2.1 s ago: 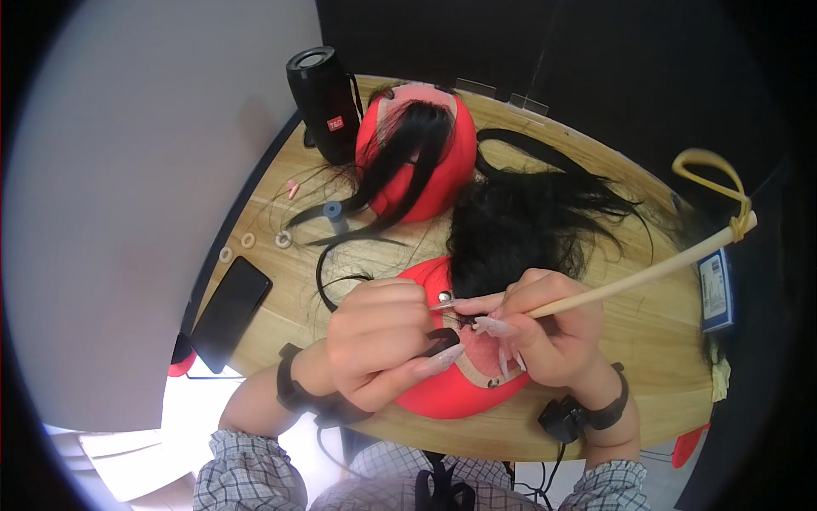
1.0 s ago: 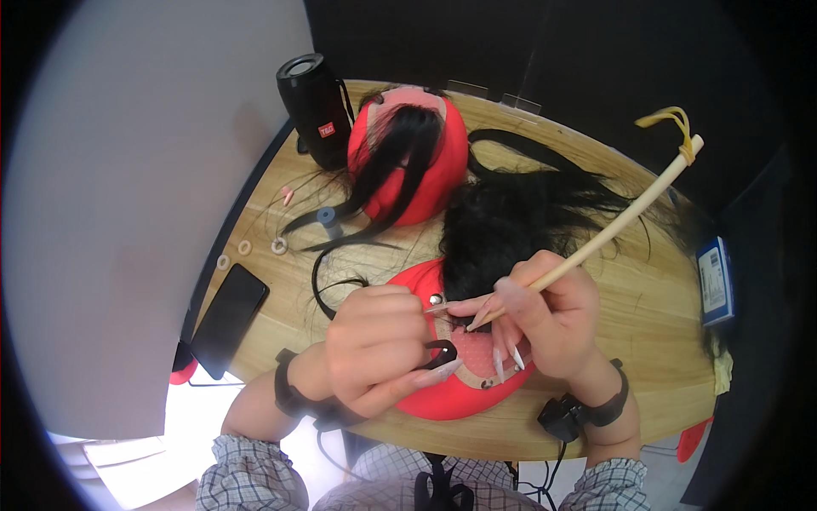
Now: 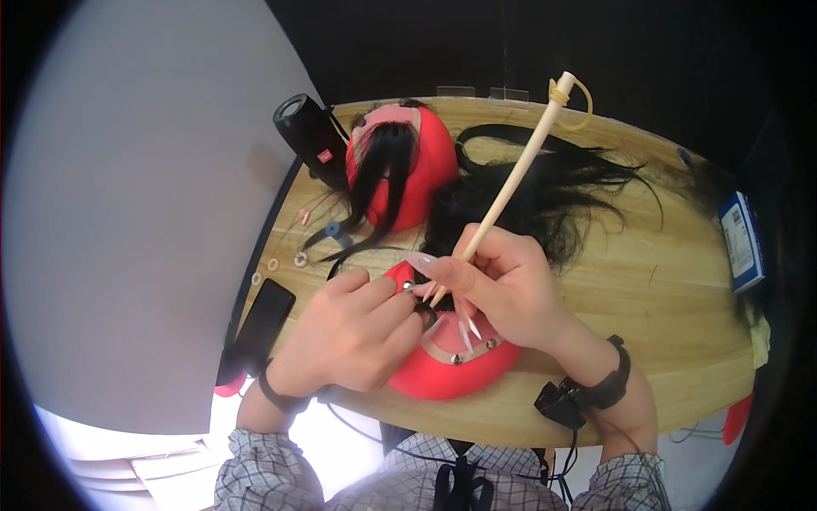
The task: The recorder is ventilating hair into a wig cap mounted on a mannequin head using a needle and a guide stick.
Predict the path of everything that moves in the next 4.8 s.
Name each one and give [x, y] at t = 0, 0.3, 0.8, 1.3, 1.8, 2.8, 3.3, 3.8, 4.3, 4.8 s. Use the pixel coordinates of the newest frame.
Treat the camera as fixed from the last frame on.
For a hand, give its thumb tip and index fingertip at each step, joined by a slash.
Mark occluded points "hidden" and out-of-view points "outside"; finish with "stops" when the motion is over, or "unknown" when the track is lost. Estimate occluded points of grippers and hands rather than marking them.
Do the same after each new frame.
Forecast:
wooden ventilating needle with yellow rubber band: [508, 189] [501, 189] [499, 191] [499, 194] [506, 192] [514, 211] [512, 204] [530, 197] [528, 186] [600, 174]
long folded lock of black hair: [424, 316] [415, 325] [416, 367] [418, 368] [424, 365] [402, 378] [400, 375] [376, 355] [303, 360] [242, 329]
left hand: [400, 335]/[406, 320] [396, 339]/[380, 342] [413, 373]/[386, 374] [419, 376]/[389, 379] [424, 374]/[391, 378] [405, 393]/[379, 391] [401, 380]/[372, 391] [389, 366]/[371, 376] [286, 330]/[292, 359] [162, 278]/[185, 329]
right hand: [437, 265]/[441, 281] [442, 253]/[423, 260] [442, 245]/[427, 257] [443, 255]/[426, 257] [454, 241]/[446, 264] [447, 267]/[439, 286] [444, 266]/[465, 283] [459, 242]/[465, 273] [473, 223]/[455, 245] [536, 207]/[488, 228]

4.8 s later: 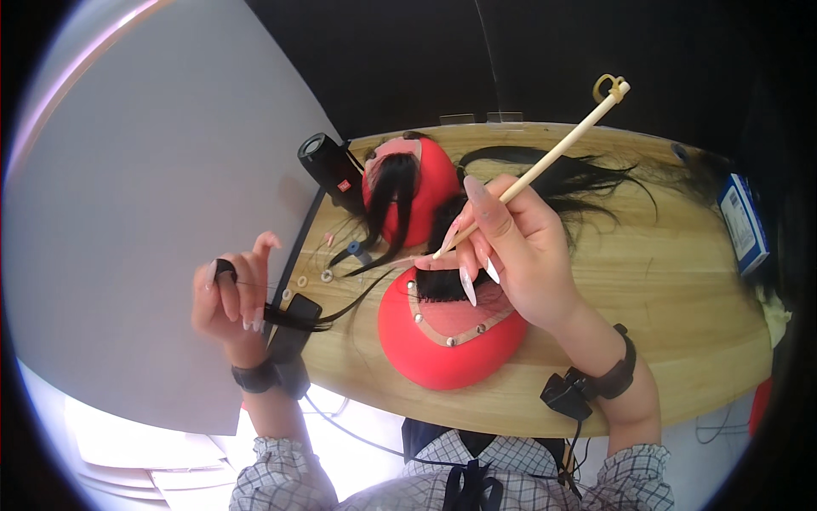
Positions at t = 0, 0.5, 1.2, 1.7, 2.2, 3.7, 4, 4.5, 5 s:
wooden ventilating needle with yellow rubber band: [536, 170] [615, 146] [473, 296] [534, 227] [565, 105] [524, 312] [637, 216] [457, 272] [466, 278]
long folded lock of black hair: [274, 316] [379, 323] [324, 301] [305, 358] [363, 354] [369, 321] [376, 315] [375, 311] [371, 340]
left hand: [213, 272]/[227, 316] [413, 281]/[396, 321] [327, 253]/[326, 311] [284, 306]/[296, 351] [369, 303]/[372, 337] [388, 240]/[404, 280] [392, 243]/[409, 268] [392, 252]/[406, 287] [407, 270]/[419, 297]
right hand: [484, 202]/[454, 222] [608, 124]/[555, 151] [429, 296]/[415, 269] [457, 216]/[453, 226] [488, 78]/[475, 93] [491, 328]/[472, 280] [593, 216]/[585, 232] [428, 277]/[407, 229] [433, 275]/[404, 248]

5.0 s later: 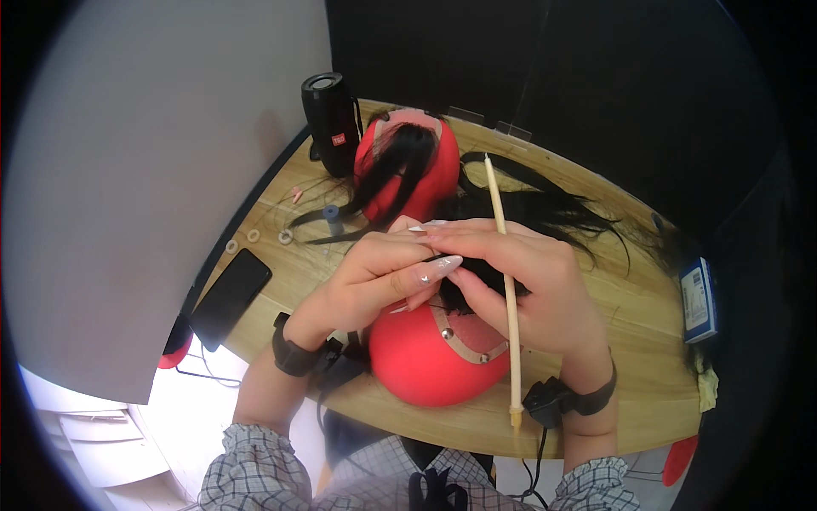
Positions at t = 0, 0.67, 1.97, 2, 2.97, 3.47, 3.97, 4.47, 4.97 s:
wooden ventilating needle with yellow rubber band: [509, 287] [559, 302] [565, 261] [562, 262] stops
long folded lock of black hair: [363, 335] [355, 334] [351, 253] stops
left hand: [431, 261]/[428, 294] [397, 225]/[435, 205] [435, 250]/[459, 257] [435, 251]/[463, 252] [439, 258]/[464, 253] [442, 259]/[467, 252] [443, 260]/[468, 251] [444, 259]/[447, 271] [445, 253]/[424, 289]
right hand: [465, 275]/[446, 236] [628, 236]/[488, 314] [500, 288]/[496, 298] [500, 289]/[496, 299] [497, 294]/[495, 298] stops

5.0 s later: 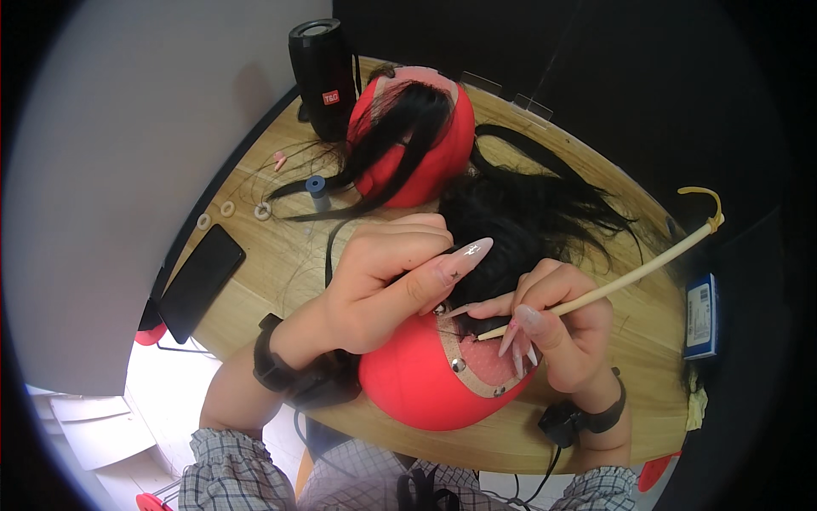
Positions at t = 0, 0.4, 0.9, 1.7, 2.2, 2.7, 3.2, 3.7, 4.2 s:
wooden ventilating needle with yellow rubber band: [603, 291] [610, 281] [603, 257] [596, 241] [593, 242] [594, 247] [599, 246] [601, 245] [591, 248]
long folded lock of black hair: [329, 252] [333, 251] [428, 268] [442, 335] [434, 367] [454, 425] [458, 422] [459, 419] [445, 444]
left hand: [460, 262]/[425, 299] [453, 275]/[486, 263] [452, 302]/[415, 306] [402, 353]/[408, 347] [410, 376]/[403, 382] [456, 431]/[414, 438] [464, 429]/[414, 438] [465, 429]/[418, 436] [460, 441]/[420, 442]
right hand: [518, 316]/[514, 317] [525, 310]/[507, 309] [527, 290]/[495, 309] [545, 269]/[512, 309] [551, 264]/[517, 297] [550, 268]/[518, 299] [541, 284]/[511, 293] [540, 286]/[509, 285] [554, 266]/[523, 296]

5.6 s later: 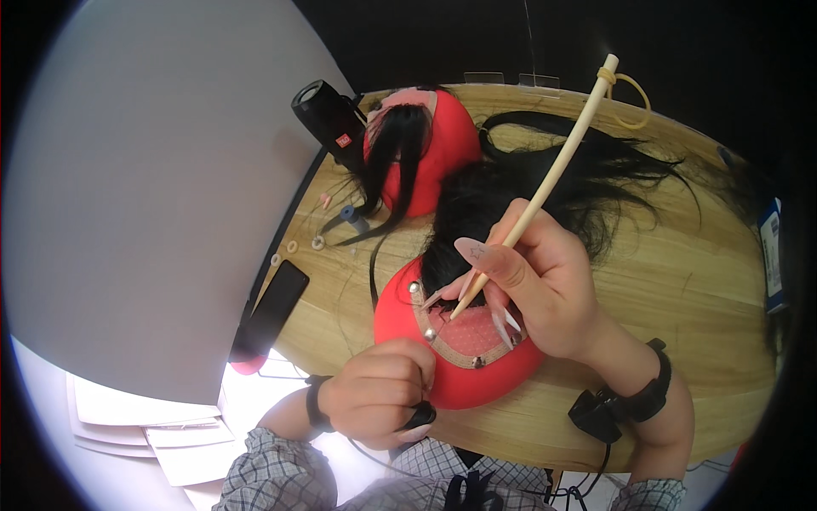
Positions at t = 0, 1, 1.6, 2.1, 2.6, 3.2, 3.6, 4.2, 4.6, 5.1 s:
wooden ventilating needle with yellow rubber band: [545, 189] [574, 196] [568, 180] [576, 142] [621, 73] [547, 266] [505, 316] [659, 133] [705, 122] [675, 126]
long folded lock of black hair: [420, 414] [379, 387] [377, 391] [280, 325] [358, 362] [264, 319] [246, 358] [275, 367] [303, 354] [303, 348]
left hand: [428, 419]/[400, 412] [369, 365]/[370, 380] [370, 339]/[373, 361] [230, 246]/[251, 283] [398, 294]/[404, 349] [206, 230]/[261, 316] [135, 289]/[203, 358] [219, 293]/[263, 350] [284, 294]/[312, 345] [289, 277]/[317, 323]
right hand: [481, 253]/[461, 258] [500, 242]/[465, 241] [516, 196]/[487, 216] [564, 118]/[513, 175] [665, 27]/[598, 48] [473, 266]/[469, 238] [403, 325]/[414, 299] [575, 85]/[551, 100] [669, 64]/[629, 87] [636, 86]/[615, 93]

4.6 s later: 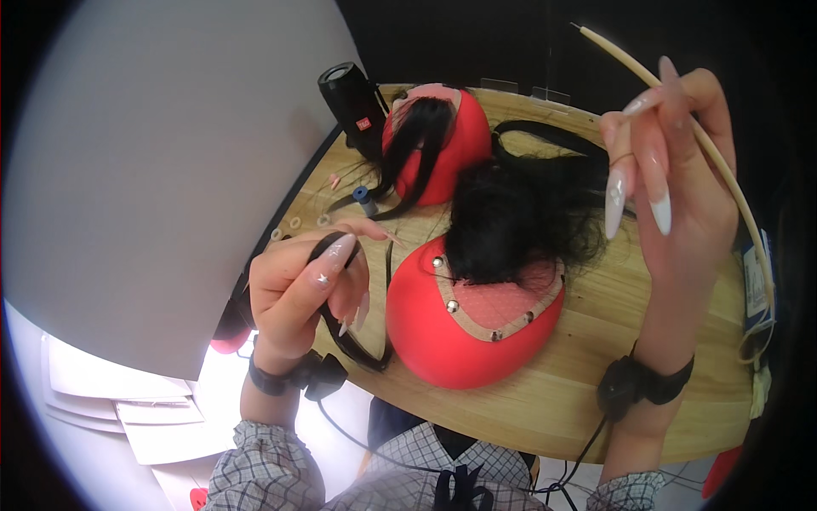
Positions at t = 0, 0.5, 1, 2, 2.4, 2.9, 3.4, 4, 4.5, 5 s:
wooden ventilating needle with yellow rubber band: [705, 141] [676, 151] [721, 296] [532, 358] [528, 280] [639, 194] [752, 159] [559, 218] [561, 202] [577, 215]
long folded lock of black hair: [329, 317] [323, 314] [332, 308] [358, 313] [363, 308] [308, 309] [335, 291] [369, 288] [370, 301] [367, 304]
left hand: [321, 250]/[337, 309] [319, 238]/[339, 289] [331, 220]/[348, 266] [375, 236]/[406, 255] [372, 231]/[391, 266] [293, 225]/[313, 270] [343, 211]/[378, 235] [389, 221]/[386, 273] [403, 250]/[388, 291] [382, 266]/[364, 303]
right hand: [684, 97]/[652, 109] [645, 111]/[625, 115] [684, 308]/[628, 271] [499, 400]/[454, 310] [487, 297]/[481, 226] [591, 184]/[574, 191] [760, 126]/[725, 105] [480, 255]/[483, 258] [496, 250]/[486, 255] [497, 257]/[492, 260]

